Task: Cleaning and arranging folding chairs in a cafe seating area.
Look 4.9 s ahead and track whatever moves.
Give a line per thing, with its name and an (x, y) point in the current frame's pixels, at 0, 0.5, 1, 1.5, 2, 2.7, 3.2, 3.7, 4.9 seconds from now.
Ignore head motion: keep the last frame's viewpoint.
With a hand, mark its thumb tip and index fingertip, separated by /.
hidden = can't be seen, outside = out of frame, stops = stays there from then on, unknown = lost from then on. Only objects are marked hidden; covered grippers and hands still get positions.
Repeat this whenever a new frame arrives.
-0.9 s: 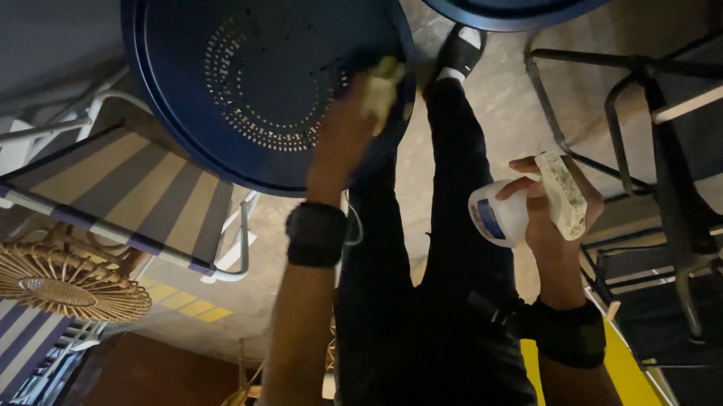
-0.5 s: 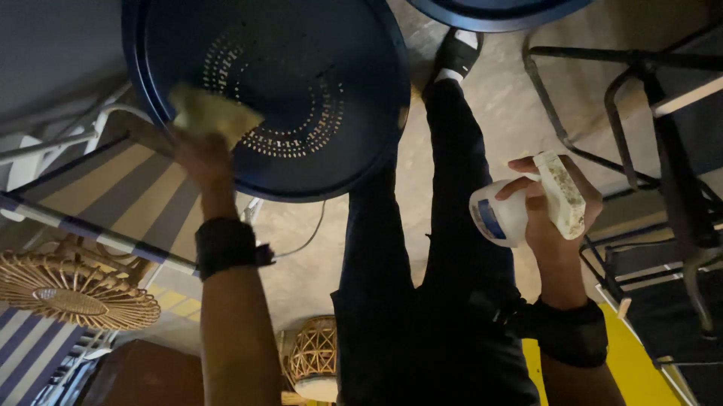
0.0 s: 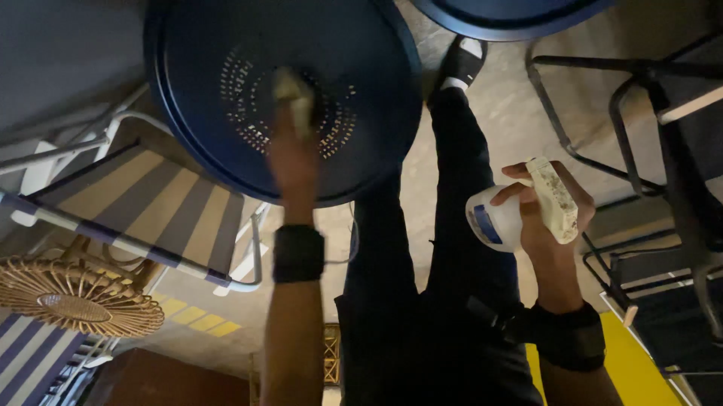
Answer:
yellow cleaning cloth: (295, 99) (270, 56) (229, 167) (321, 211) (305, 208) (299, 202) (266, 177) (252, 123) (254, 124)
white spray bottle: (520, 210) (514, 213) (470, 194) (331, 102) (333, 88) (319, 99) stops
round blue metal table: (508, 14) (508, 14) (508, 14) (508, 14) (508, 14) (508, 14) (508, 14) (508, 14) outside
left hand: (311, 132)/(290, 101) (271, 74)/(240, 63) (232, 181)/(202, 180) (301, 209)/(297, 197) (291, 215)/(290, 203) (280, 206)/(276, 192) (251, 189)/(231, 169) (286, 150)/(226, 141) (303, 166)/(278, 145)
right hand: (544, 180)/(531, 161) (520, 193)/(518, 169) (455, 182)/(453, 159) (296, 131)/(291, 87) (314, 128)/(321, 62) (408, 133)/(433, 98) (398, 142)/(416, 108) (499, 117)/(505, 101) (525, 45)/(525, 34)

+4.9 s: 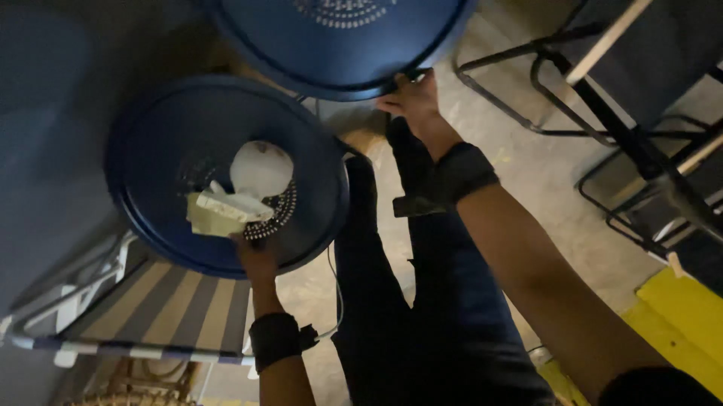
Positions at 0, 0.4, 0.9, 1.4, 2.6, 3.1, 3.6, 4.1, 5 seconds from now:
round blue metal table: (226, 175) (225, 178) (230, 192) (246, 169) stops
round blue metal table: (339, 25) outside stops
black folding chair with wooden armrests: (621, 85) (621, 85) (621, 85) (621, 85) (592, 73) (579, 70) (545, 60) (561, 58) (573, 55)
left hand: (271, 233)/(244, 224) (255, 238)/(233, 233) (256, 278)/(248, 275) (252, 277)/(252, 262) (646, 178)/(630, 152) (591, 163)/(587, 157) (526, 155)/(519, 148) (563, 136)/(563, 126) (588, 141)/(582, 133)
right hand: (406, 72)/(406, 64) (428, 107)/(449, 80) (528, 191)/(530, 166) (568, 259)/(570, 239) (718, 251)/outside (700, 234)/(681, 233) (684, 225)/(666, 221) (689, 247)/(670, 242) (690, 237)/(679, 230)

